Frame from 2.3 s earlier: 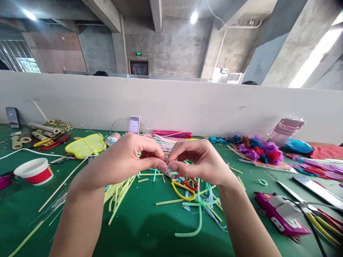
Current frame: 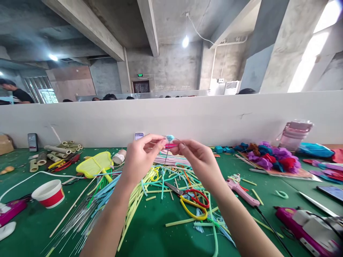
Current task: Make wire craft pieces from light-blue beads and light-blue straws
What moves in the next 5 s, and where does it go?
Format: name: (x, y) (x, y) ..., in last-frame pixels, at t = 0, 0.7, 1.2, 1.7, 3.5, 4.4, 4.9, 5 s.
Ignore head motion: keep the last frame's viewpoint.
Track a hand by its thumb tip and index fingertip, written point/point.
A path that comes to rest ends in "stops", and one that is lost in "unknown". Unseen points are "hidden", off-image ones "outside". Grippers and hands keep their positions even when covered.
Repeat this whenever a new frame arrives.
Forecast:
wire hoop on a stem with light-blue beads: (168, 151) (173, 157) (175, 156) (168, 159) (153, 153) (155, 153) (157, 155) (157, 155)
light-blue fuzzy straw: hidden hidden hidden hidden hidden (183, 164) (235, 126) (246, 136)
left hand: (166, 142)/(165, 143) (142, 160)/(129, 152) (142, 156)/(133, 150) (166, 148)/(166, 148) (150, 136)/(152, 140) (149, 136)/(152, 131) (153, 138)/(155, 135) (154, 139)/(156, 135)
right hand: (178, 144)/(172, 143) (183, 144)/(177, 142) (185, 143)/(179, 142) (178, 147)/(172, 146) (175, 172)/(176, 171) (182, 159)/(181, 160) (215, 132)/(210, 126) (219, 131)/(214, 127)

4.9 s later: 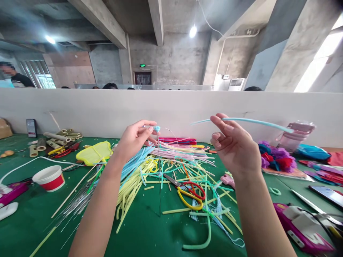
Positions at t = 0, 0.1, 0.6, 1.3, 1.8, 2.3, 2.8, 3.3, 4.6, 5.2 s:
light-blue fuzzy straw: (244, 120) (255, 130) (200, 132) (207, 137) (201, 143) (197, 154) (199, 148) (198, 141) stops
left hand: (155, 128)/(158, 126) (157, 129)/(159, 127) (159, 130)/(162, 128) (161, 132)/(162, 132) (154, 132)/(159, 130) (159, 135)/(160, 131) (162, 135)/(160, 133) (152, 128)/(151, 131) (155, 133)/(157, 133) (164, 136)/(159, 140)
right hand: (221, 126)/(216, 119) (226, 124)/(220, 120) (195, 132)/(188, 132) (186, 139)/(182, 139) (180, 138)/(174, 145) (169, 152)/(164, 144) (171, 149)/(165, 145) (183, 137)/(180, 144) (185, 135)/(181, 135) (184, 135)/(180, 137)

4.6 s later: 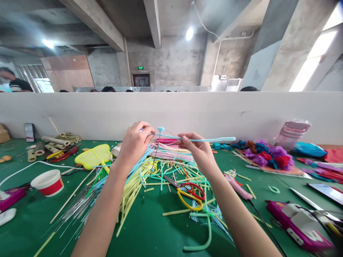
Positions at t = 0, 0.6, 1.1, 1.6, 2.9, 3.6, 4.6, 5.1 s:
wire hoop on a stem with light-blue beads: (158, 147) (163, 148) (165, 149) (163, 150) (168, 150) (168, 150) (167, 180) (163, 206)
light-blue fuzzy straw: (196, 141) (196, 140) (193, 142) (196, 147) (193, 120) (191, 119) (174, 129) (162, 171)
left hand: (153, 134)/(155, 135) (162, 137)/(157, 142) (165, 133)/(165, 133) (167, 140)/(173, 140) (159, 139)/(160, 133) (156, 141)/(157, 145) (163, 148)/(159, 151) (163, 174)/(159, 181)
right hand: (183, 136)/(179, 136) (181, 136)/(177, 138) (178, 139)/(174, 139) (178, 141)/(172, 138) (181, 137)/(174, 141) (182, 137)/(175, 141) (171, 147)/(169, 149) (168, 177)/(166, 177)

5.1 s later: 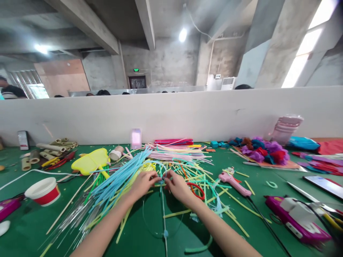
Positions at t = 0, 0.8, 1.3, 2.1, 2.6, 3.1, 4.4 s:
light-blue fuzzy straw: (161, 171) (158, 172) (154, 176) (160, 171) (160, 171) (152, 177) (140, 177)
left hand: (162, 174)/(158, 181) (160, 182)/(159, 185) (159, 184)/(158, 186) (161, 185)/(161, 186) (161, 186)/(161, 188) (162, 186)/(160, 191) (156, 176)/(155, 177)
right hand: (166, 177)/(165, 177) (165, 180)/(164, 184) (164, 181)/(161, 183) (163, 179)/(163, 182) (162, 179)/(163, 180) (161, 183)/(159, 183) (171, 172)/(171, 175)

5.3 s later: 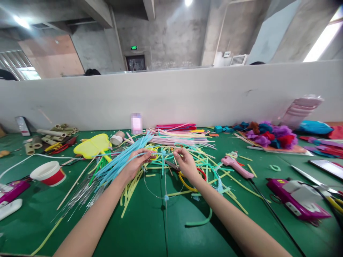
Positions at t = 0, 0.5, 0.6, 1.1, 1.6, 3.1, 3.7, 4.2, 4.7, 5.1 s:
wire hoop on a stem with light-blue beads: (165, 176) (163, 183) (163, 183) (164, 184) (165, 185) stops
light-blue fuzzy straw: (140, 155) (142, 155) (143, 155) (143, 156) (143, 156) (140, 159) (138, 163) (137, 166) stops
left hand: (152, 151)/(152, 152) (157, 156)/(156, 155) (158, 158)/(157, 155) (161, 159)/(158, 155) (162, 158)/(159, 157) (161, 159)/(155, 161) (162, 161)/(156, 163) (164, 162)/(158, 163) (167, 159)/(159, 158) (166, 160)/(159, 158)
right hand: (175, 152)/(175, 155) (168, 161)/(167, 161) (168, 161)/(167, 162) (168, 161)/(166, 161) (167, 159)/(166, 161) (169, 157)/(168, 160) (163, 159)/(169, 163) (167, 156)/(168, 159) (166, 157)/(165, 155) (167, 159)/(162, 157)

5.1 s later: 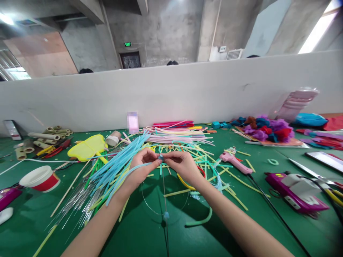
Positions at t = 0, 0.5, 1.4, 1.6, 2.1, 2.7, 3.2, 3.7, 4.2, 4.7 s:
wire hoop on a stem with light-blue beads: (164, 187) (164, 188) (168, 183) (171, 173) (161, 178) (166, 175) (159, 176) (157, 177) (151, 170) (143, 166)
light-blue fuzzy straw: (131, 171) (131, 174) (140, 172) (141, 154) (150, 172) (143, 164) (143, 173) (145, 178) (156, 160) (161, 162)
left hand: (163, 161)/(155, 159) (164, 160)/(158, 158) (164, 159)/(161, 154) (151, 151)/(150, 150) (136, 141)/(141, 142) (152, 150)/(166, 158) (165, 161)/(165, 167) (163, 162)/(164, 164) (157, 158)/(158, 159) (149, 151)/(150, 155)
right hand: (164, 159)/(159, 158) (166, 149)/(167, 160) (167, 149)/(170, 156) (175, 145)/(174, 152) (170, 149)/(171, 154) (173, 147)/(172, 147) (174, 150)/(170, 143) (157, 174)/(154, 171) (169, 161)/(168, 160) (168, 161)/(165, 159)

